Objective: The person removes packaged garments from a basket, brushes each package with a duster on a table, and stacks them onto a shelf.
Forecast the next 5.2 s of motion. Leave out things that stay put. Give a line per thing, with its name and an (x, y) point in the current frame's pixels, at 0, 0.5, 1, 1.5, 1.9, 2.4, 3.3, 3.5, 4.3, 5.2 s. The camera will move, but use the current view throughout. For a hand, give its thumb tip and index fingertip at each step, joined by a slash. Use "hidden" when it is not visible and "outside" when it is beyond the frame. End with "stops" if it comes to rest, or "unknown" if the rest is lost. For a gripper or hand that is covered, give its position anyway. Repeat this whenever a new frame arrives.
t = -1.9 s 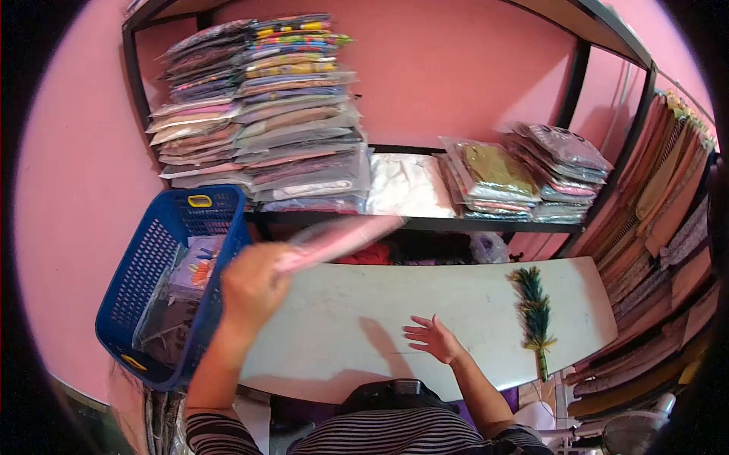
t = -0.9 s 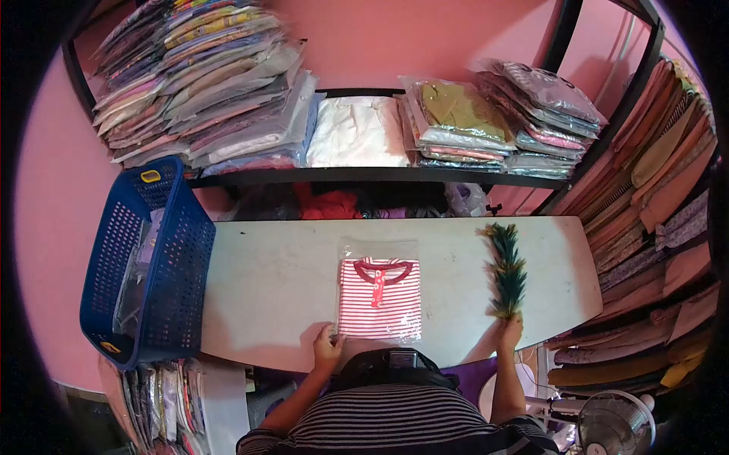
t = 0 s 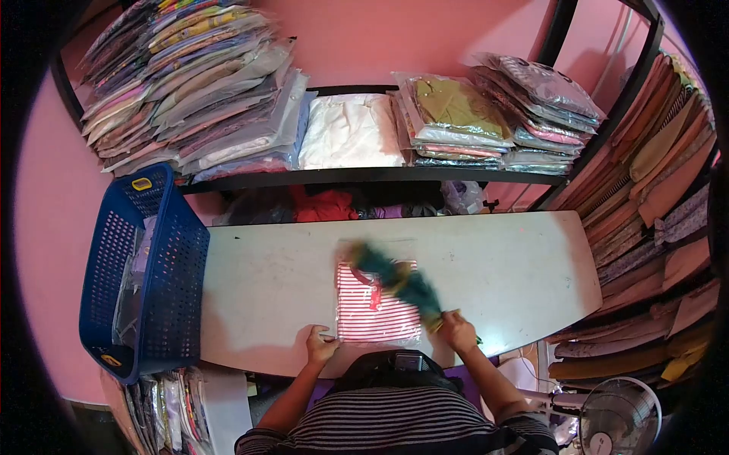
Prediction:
red and white striped shirt in plastic bag: (378, 300) (379, 300) (381, 249) (386, 287) (386, 285) (385, 288) (387, 284) (388, 284) (387, 285) (396, 299)
green feather duster: (401, 284) (474, 267) (474, 267) (474, 267) (382, 304) (478, 276) (478, 273) (480, 270) (469, 274) (469, 274)
left hand: (341, 339)/(326, 329) (350, 262)/(344, 262) (323, 245)/(326, 245) (342, 334)/(349, 331) (342, 334)/(350, 330) (344, 335)/(351, 330) (348, 311)/(343, 318) (348, 311)/(342, 318) (345, 309)/(338, 303) (344, 264)/(336, 260)
right hand: (442, 329)/(439, 320) (411, 273)/(427, 263) (439, 242)/(435, 246) (447, 330)/(460, 307) (439, 336)/(439, 328) (435, 342)/(438, 319) (465, 313)/(487, 306) (479, 317)/(490, 310) (432, 331)/(431, 310) (436, 250)/(445, 241)

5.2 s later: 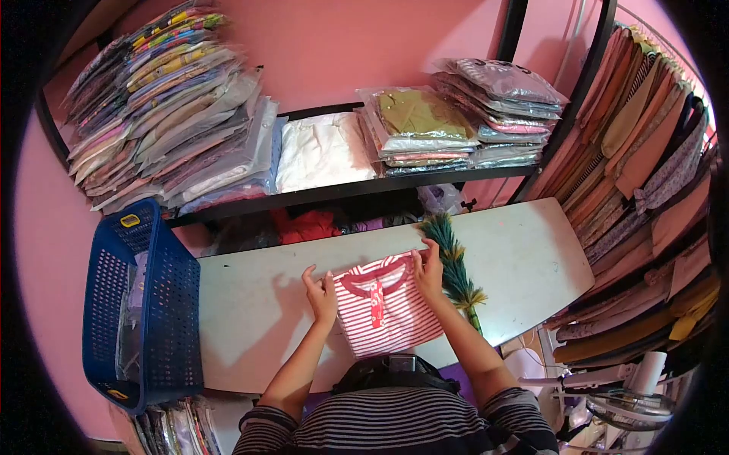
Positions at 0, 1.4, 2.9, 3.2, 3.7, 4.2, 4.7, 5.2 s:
red and white striped shirt in plastic bag: (383, 305) (384, 308) (421, 112) (412, 118) (410, 118) (410, 117) (411, 116) (417, 111)
left hand: (329, 277)/(322, 274) (365, 295)/(359, 289) (383, 90)/(367, 83) (416, 98)/(397, 85) unknown
right hand: (415, 253)/(423, 243) (417, 327)/(425, 309) (469, 118)/(473, 111) (425, 97)/(431, 84) (420, 106)/(426, 95) unknown

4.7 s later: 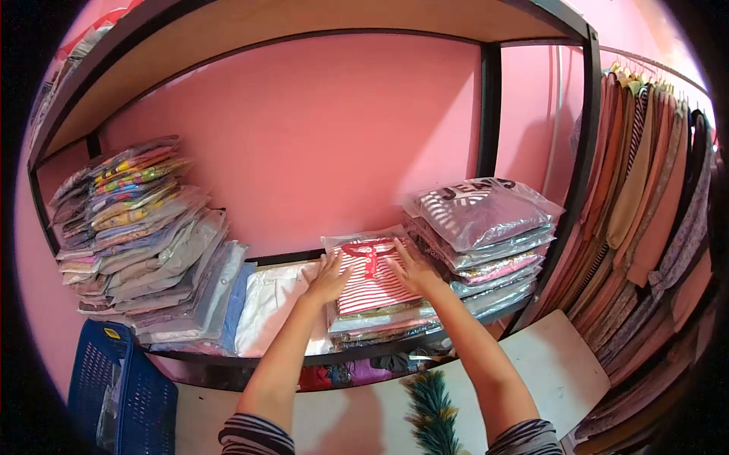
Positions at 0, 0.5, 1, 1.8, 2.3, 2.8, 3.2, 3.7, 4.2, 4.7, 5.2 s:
green feather duster: (433, 419) (433, 419) (433, 419) (433, 419) (433, 419) (433, 419) (433, 419) (437, 425) outside (389, 447) (440, 423)
purple cartoon shirt in clear bag: hidden hidden (89, 407) (136, 386) (117, 384) (73, 355) outside outside (360, 450) outside outside
left hand: (352, 267)/(338, 250) outside unknown
right hand: (389, 265)/(399, 243) outside/(388, 442) outside outside outside outside outside outside/(462, 453) outside outside outside

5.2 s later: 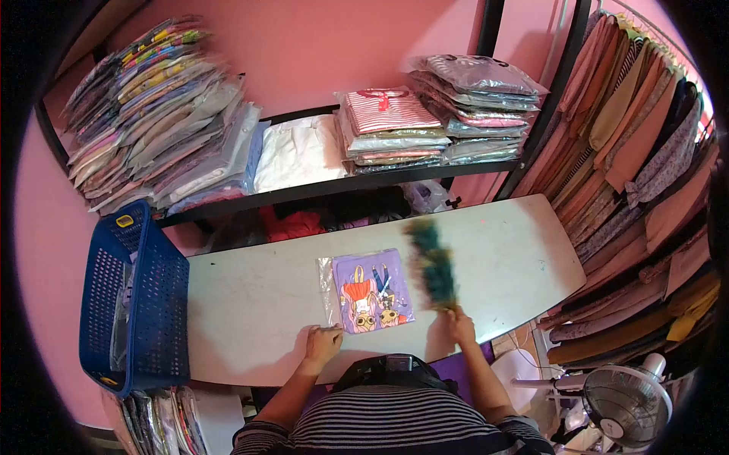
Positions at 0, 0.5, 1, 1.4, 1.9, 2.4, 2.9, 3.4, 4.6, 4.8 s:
green feather duster: (436, 273) (463, 270) (461, 270) (383, 300) (443, 290) (465, 289) (384, 311) (405, 309) (456, 275) (456, 275)
purple cartoon shirt in clear bag: (370, 292) (367, 286) (378, 292) (379, 294) (378, 295) (363, 263) (386, 295) (387, 296) (392, 235) (385, 135)
left hand: (342, 338)/(342, 331) (342, 282)/(342, 284) (388, 322)/(381, 309) (347, 327)/(336, 317) (353, 331)/(346, 324) (385, 287)/(381, 280) (363, 340)/(353, 317) (359, 338)/(352, 318) (370, 248)/(362, 221) (365, 149)/(353, 123)
right hand: (450, 313)/(453, 309) (467, 310)/(462, 312) (469, 310)/(467, 312) (428, 341)/(429, 331) (452, 335)/(457, 335) (465, 331)/(465, 329) (428, 352)/(430, 342) (446, 351)/(447, 340) (454, 249)/(446, 228) (449, 146)/(446, 126)

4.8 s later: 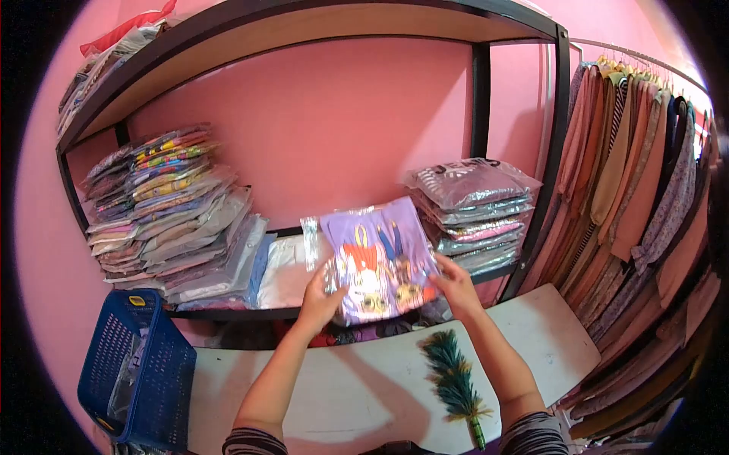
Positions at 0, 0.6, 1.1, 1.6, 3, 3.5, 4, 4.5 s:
purple cartoon shirt in clear bag: (376, 260) (378, 236) (380, 232) stops
purple shirt in HS logo bag: hidden hidden hidden (133, 354) (150, 352) (155, 351) (155, 350) (112, 304)
left hand: (347, 288)/(336, 261) (353, 239)/(330, 233) (338, 254)/(317, 245) (286, 426)/(281, 420) (153, 365)/(152, 362) (172, 365)/(168, 362) (165, 354)/(163, 354) (89, 294)/(89, 294)
right hand: (430, 278)/(428, 256) (419, 235)/(423, 218) (416, 252)/(419, 239) (404, 426)/(401, 414) (315, 453)/(320, 422) (306, 453)/(313, 425) (314, 452)/(320, 423) (303, 453)/(315, 422)

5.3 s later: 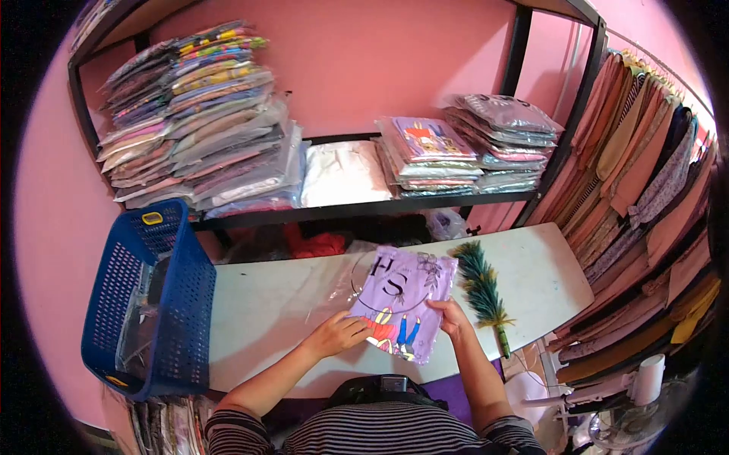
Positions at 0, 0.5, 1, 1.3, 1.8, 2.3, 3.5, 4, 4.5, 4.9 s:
green feather duster: (483, 293) (479, 289) (435, 298) (396, 308) (474, 298) (477, 296) (410, 308) (458, 291) (492, 297) (457, 296)
purple shirt in HS logo bag: (395, 301) (396, 311) (404, 314) (404, 315) (403, 316) (399, 316) (403, 307) (400, 305) (423, 316) (406, 320)
left hand: (360, 336)/(369, 332) (380, 358)/(362, 337) (372, 363)/(369, 350) (362, 371)/(364, 357) (358, 330)/(351, 327) (358, 304)/(345, 304) (373, 350)/(380, 341) (375, 349)/(382, 342) (409, 324)/(413, 310) (413, 357)/(412, 338)
right hand: (427, 303)/(424, 289) (493, 327)/(500, 320) (468, 337)/(472, 332) (440, 350)/(440, 342) (480, 333)/(479, 337) (484, 331)/(481, 339) (457, 340)/(456, 331) (479, 331)/(481, 321) (500, 337)/(505, 333) (477, 347)/(480, 336)

